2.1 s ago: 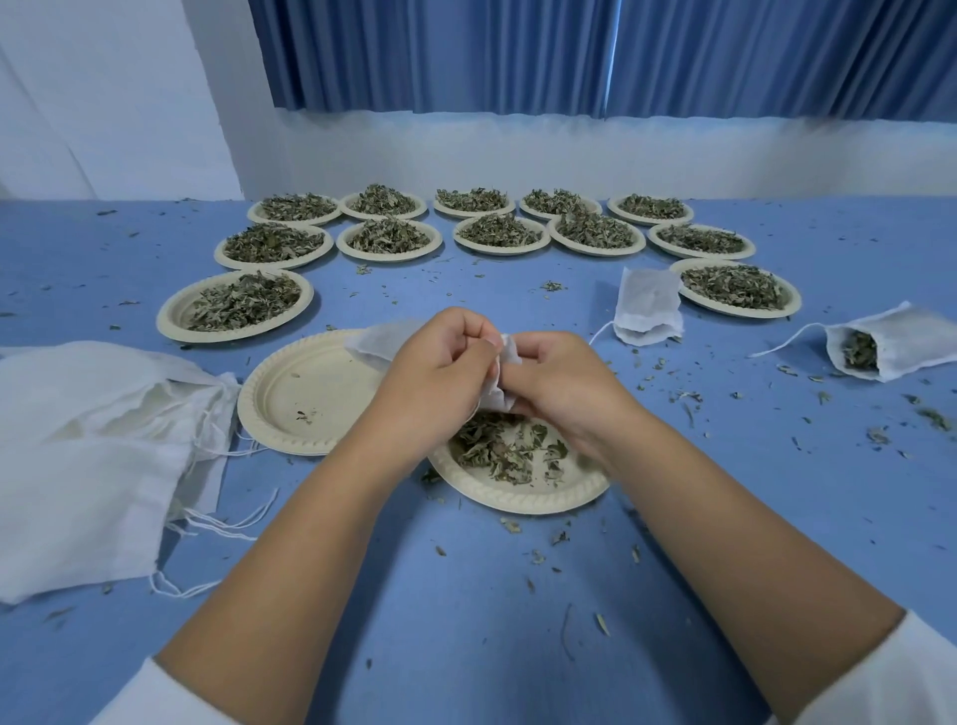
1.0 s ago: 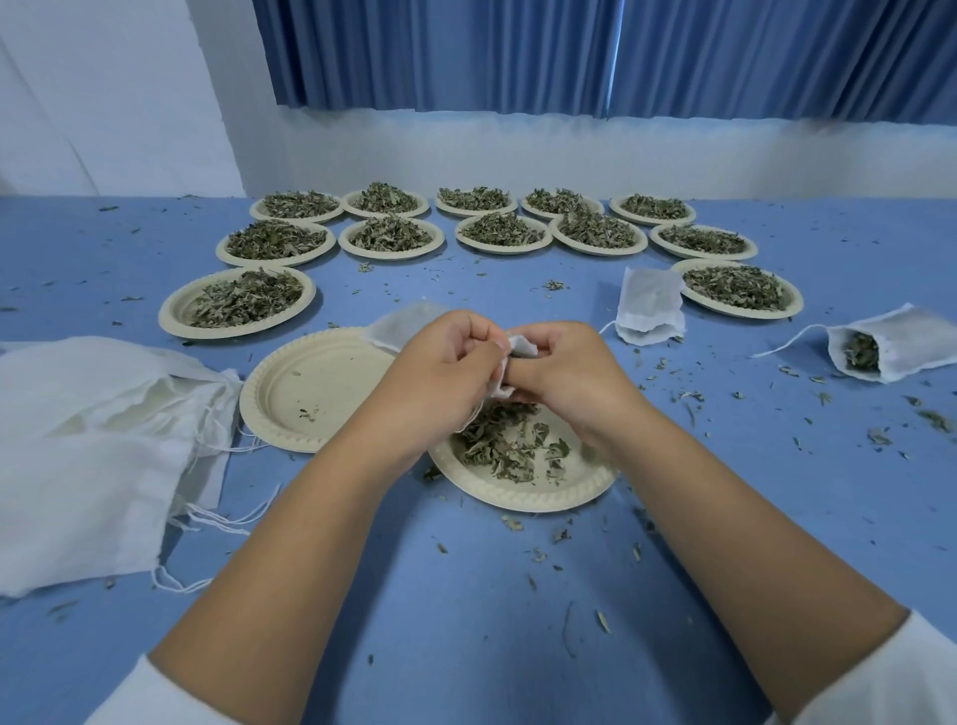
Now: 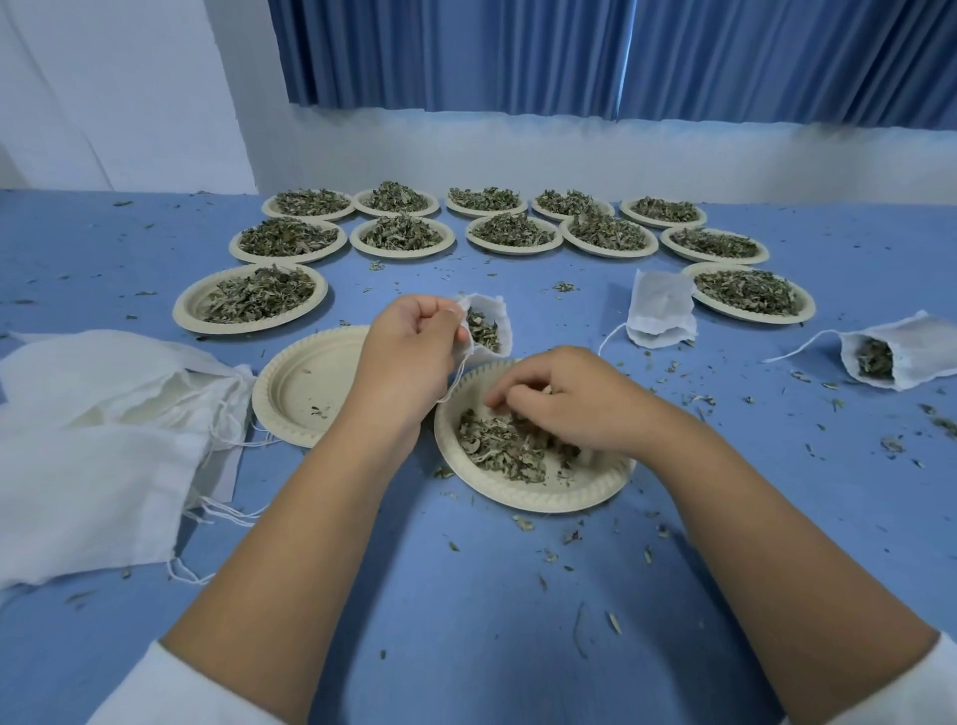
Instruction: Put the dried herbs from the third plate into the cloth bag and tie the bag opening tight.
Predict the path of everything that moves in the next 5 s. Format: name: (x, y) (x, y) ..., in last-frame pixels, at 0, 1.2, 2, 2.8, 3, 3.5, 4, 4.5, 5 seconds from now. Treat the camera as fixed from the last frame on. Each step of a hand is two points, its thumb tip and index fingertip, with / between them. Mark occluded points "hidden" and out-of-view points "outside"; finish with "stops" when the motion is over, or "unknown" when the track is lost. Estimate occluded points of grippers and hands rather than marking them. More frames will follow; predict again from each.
white drawstring cloth bag: (480, 329) (486, 334) (484, 333) (461, 353) (458, 353) (418, 363) (422, 358) (421, 353) (513, 343)
clump of dried herbs: (508, 444) (491, 440) (498, 426) (519, 335) (518, 334) (528, 352) (526, 348) (524, 343) (522, 339)
left hand: (447, 312)/(459, 322) (458, 317)/(466, 327) (453, 313)/(461, 325) (480, 318)/(489, 329) (478, 318)/(489, 330) (510, 347)/(520, 350) (501, 333)/(509, 340) (499, 333)/(506, 338) (486, 330)/(492, 341)
right hand: (506, 390)/(483, 413) (481, 470)/(445, 422) (479, 443)/(465, 422) (511, 335)/(515, 306) (513, 334)/(508, 311) (514, 366)/(517, 342) (515, 365)/(500, 350) (503, 360)/(511, 349) (502, 345)/(524, 326)

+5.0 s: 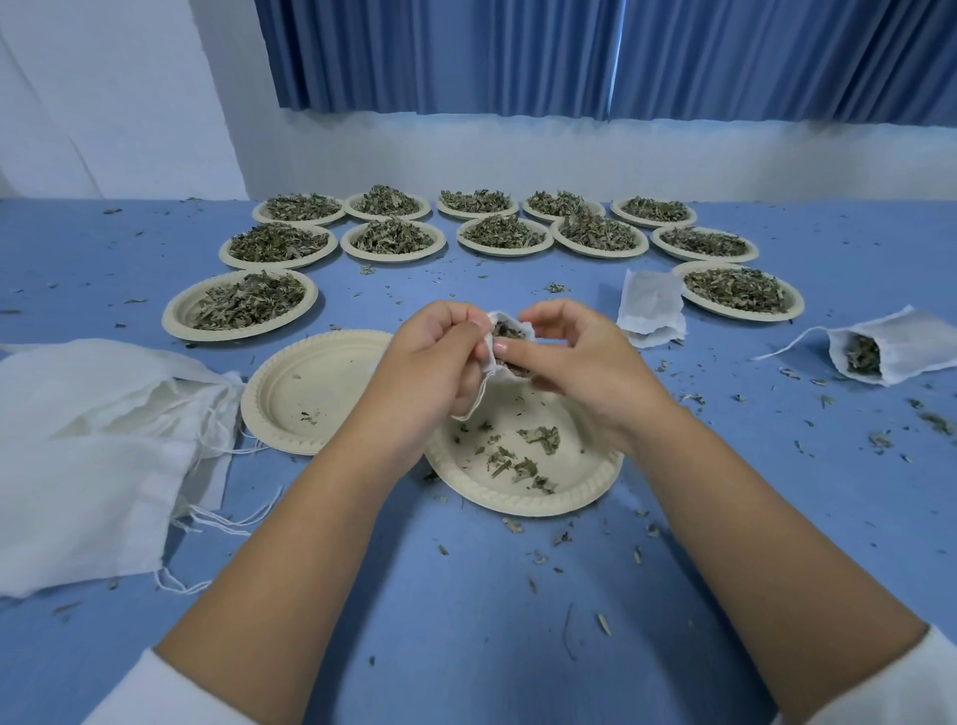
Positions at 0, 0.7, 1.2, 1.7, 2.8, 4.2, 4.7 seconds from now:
white drawstring cloth bag: (501, 345) (437, 357) (493, 349) (484, 344) (465, 338) (418, 365) (479, 363)
clump of dried herbs: (510, 341) (505, 344) (501, 346) (485, 329) (464, 329) hidden hidden
left hand: (473, 333)/(479, 344) (518, 351)/(526, 367) (473, 332)/(486, 333) (460, 318)/(473, 332) (430, 306)/(441, 312) (510, 338)/(513, 345) (496, 324)/(501, 334)
right hand: (490, 347)/(513, 328) (519, 376)/(509, 378) (496, 371)/(483, 354) (482, 341)/(481, 346) (464, 465)/(453, 412) (510, 355)/(519, 341) (501, 337)/(507, 329)

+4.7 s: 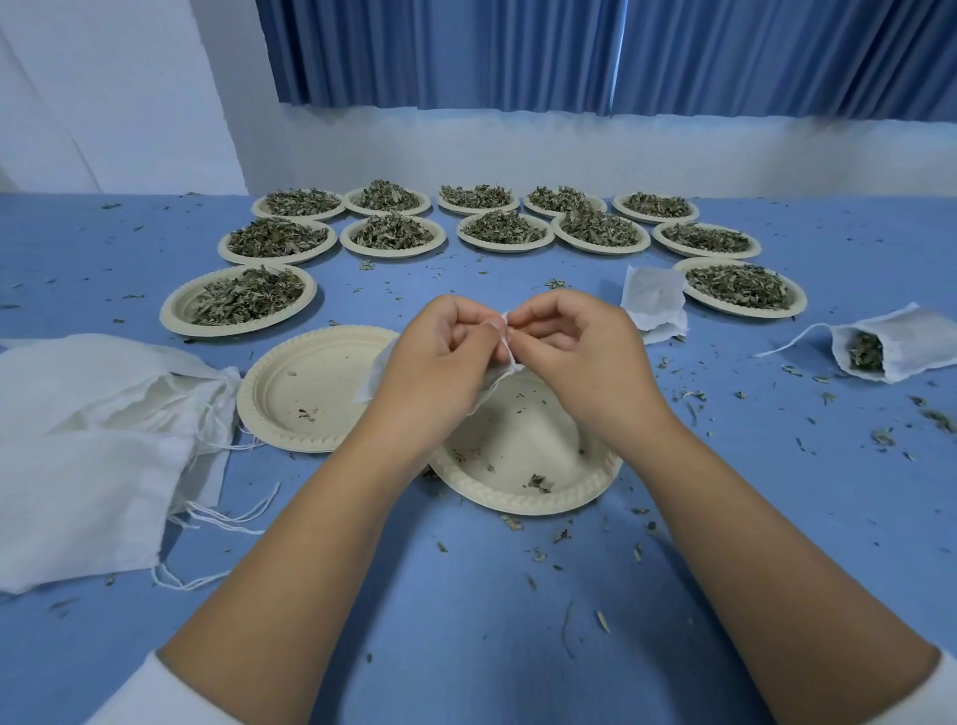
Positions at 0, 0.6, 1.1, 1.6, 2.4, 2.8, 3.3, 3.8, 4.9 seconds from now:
white drawstring cloth bag: (478, 359) (501, 339) (489, 356) (506, 342) (487, 358) (497, 328) (495, 335) (495, 336) (506, 325)
left hand: (496, 319)/(501, 330) (479, 311)/(482, 323) (518, 351)/(521, 365) (480, 330)/(487, 336) (516, 348)/(521, 361) (463, 316)/(471, 325) (464, 320)/(472, 332) (468, 322)/(476, 334) (512, 339)/(523, 347)
right hand: (501, 333)/(507, 325) (496, 347)/(513, 297) (495, 382)/(498, 364) (491, 349)/(477, 344) (516, 358)/(508, 349) (519, 362)/(522, 370) (520, 478)/(509, 472) (508, 406)/(498, 394) (530, 324)/(554, 319)

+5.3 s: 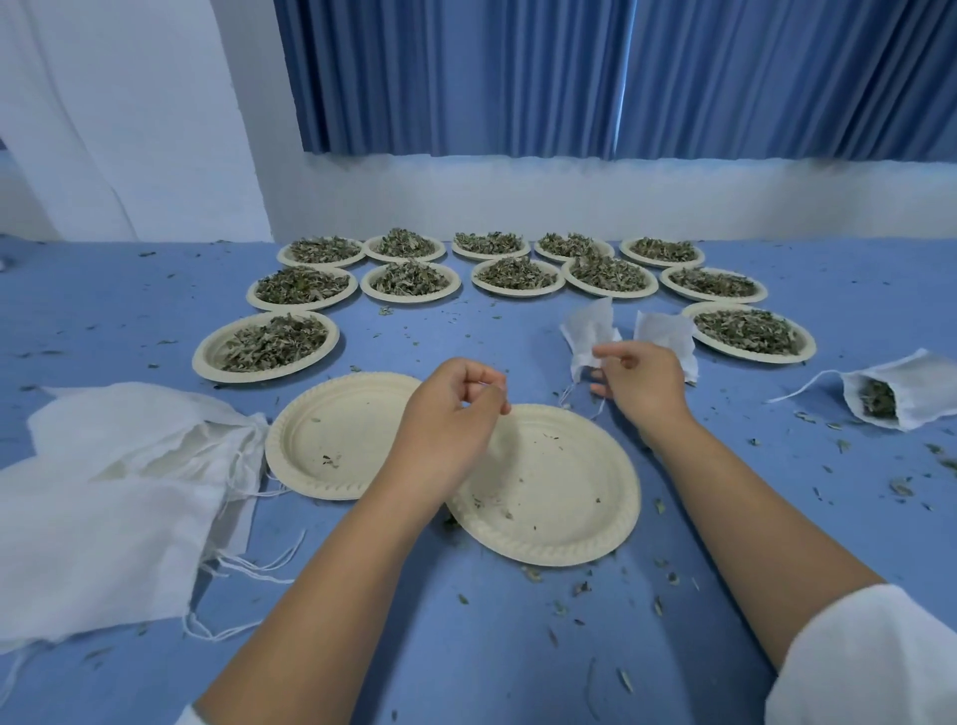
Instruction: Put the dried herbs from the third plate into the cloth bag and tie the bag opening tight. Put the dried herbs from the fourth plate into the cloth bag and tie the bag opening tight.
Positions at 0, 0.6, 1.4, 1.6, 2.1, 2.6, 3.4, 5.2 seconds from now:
white drawstring cloth bag: (591, 335) (612, 332) stops
beige paper plate: (541, 484) (541, 484) (436, 413) (375, 417) (366, 434) (366, 434) (358, 432) (367, 339)
paper plate of dried herbs: (265, 347) (265, 347) (265, 347) (265, 347) (265, 347) (258, 345) (466, 369) (458, 467)
left hand: (492, 380)/(506, 379) (491, 382)/(505, 379) (365, 354)/(369, 354) (342, 389)/(340, 398) (329, 389)/(324, 409) (335, 375)/(332, 391) (404, 411)/(390, 416) unknown
right hand: (612, 365)/(593, 358) (571, 371)/(582, 395) (487, 378)/(488, 396) (442, 377)/(451, 400) (375, 343)/(386, 350) (333, 337)/(333, 338) (530, 351)/(539, 352) (226, 405)/(221, 390)

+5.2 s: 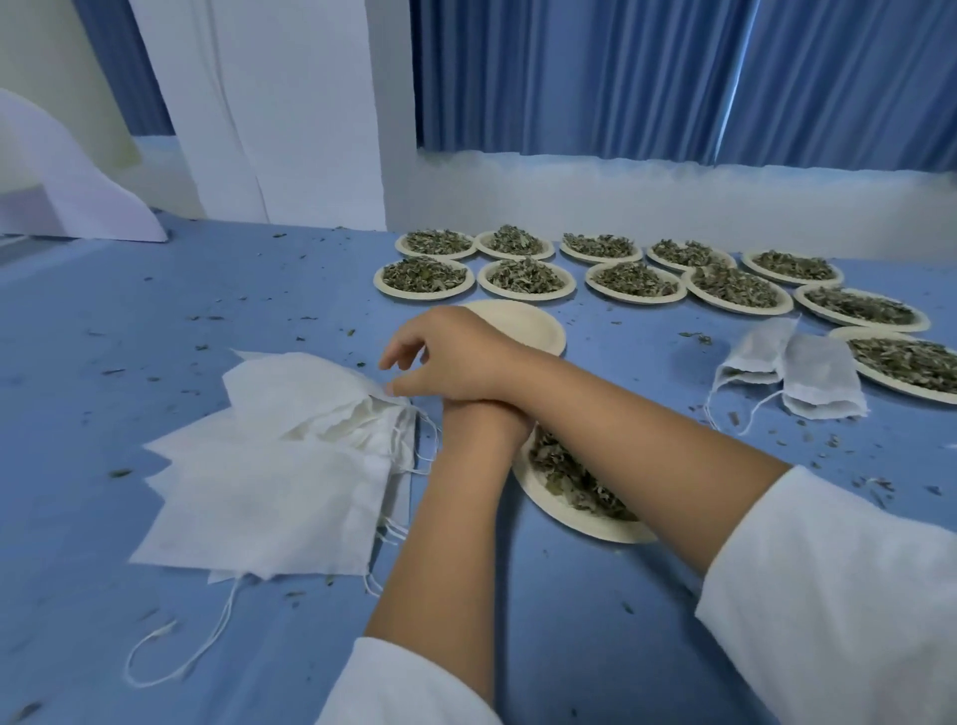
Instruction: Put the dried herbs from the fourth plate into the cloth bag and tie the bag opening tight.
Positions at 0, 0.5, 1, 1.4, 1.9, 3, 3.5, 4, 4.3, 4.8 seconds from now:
white drawstring cloth bag: (302, 392) (306, 372) (519, 301) (559, 326) (587, 292) (502, 306) (514, 326) (543, 364) (522, 373) (497, 379)
right hand: (390, 384)/(383, 369) (382, 347)/(408, 354) (554, 306)/(540, 313) (589, 334)/(583, 356) (630, 316)/(602, 319) (579, 320)/(565, 353) (585, 377)/(589, 369) (590, 446)/(577, 413) (581, 455)/(565, 412) (585, 430)/(578, 406)

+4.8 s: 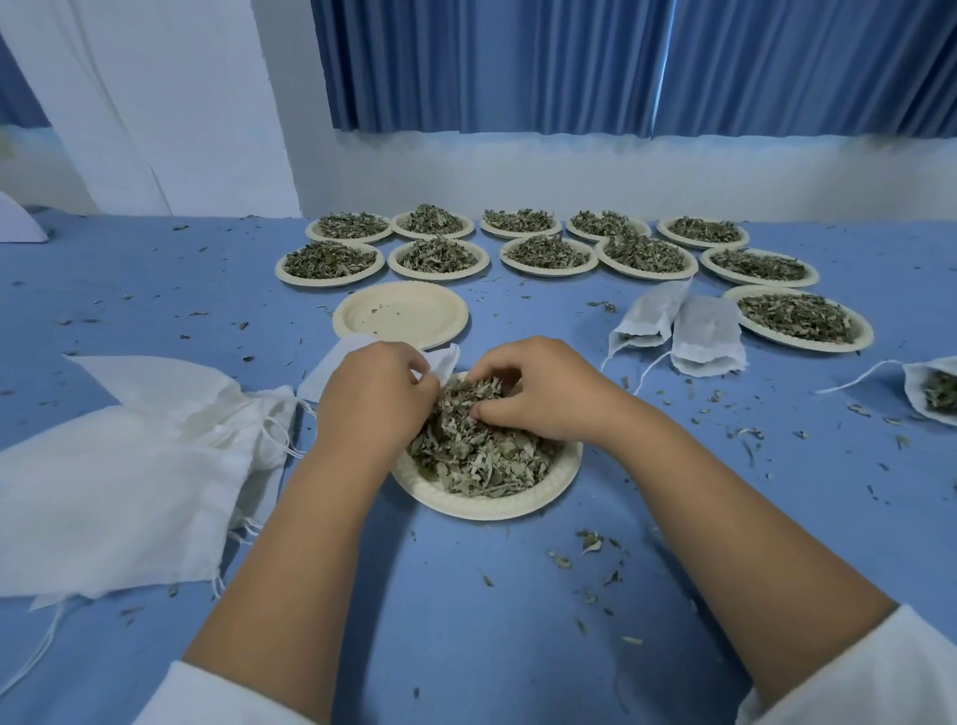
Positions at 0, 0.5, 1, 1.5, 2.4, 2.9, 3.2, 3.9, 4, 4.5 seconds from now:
white drawstring cloth bag: (381, 363) (435, 378) (441, 378) (429, 382) (419, 375) (420, 374) (404, 368) (398, 375) (404, 379) (449, 369)
clump of dried herbs: (476, 399) (476, 331) (474, 351) (477, 369) (478, 374) (482, 370) (478, 368) (473, 373) (469, 367) (479, 369)
left hand: (426, 365)/(427, 362) (444, 352)/(452, 360) (437, 340)/(447, 341) (436, 347)/(445, 353) (431, 350)/(462, 333) (439, 349)/(450, 347) (439, 347)/(448, 358) (448, 345)/(456, 355) (442, 340)/(454, 350) (457, 336)/(468, 344)
right hand: (466, 408)/(458, 384) (484, 341)/(485, 318) (485, 366)/(480, 354) (489, 378)/(483, 364) (487, 374)/(485, 372) (493, 364)/(489, 365) (477, 365)/(475, 362) (485, 360)/(478, 367) (488, 359)/(481, 358) (468, 357)/(457, 360)

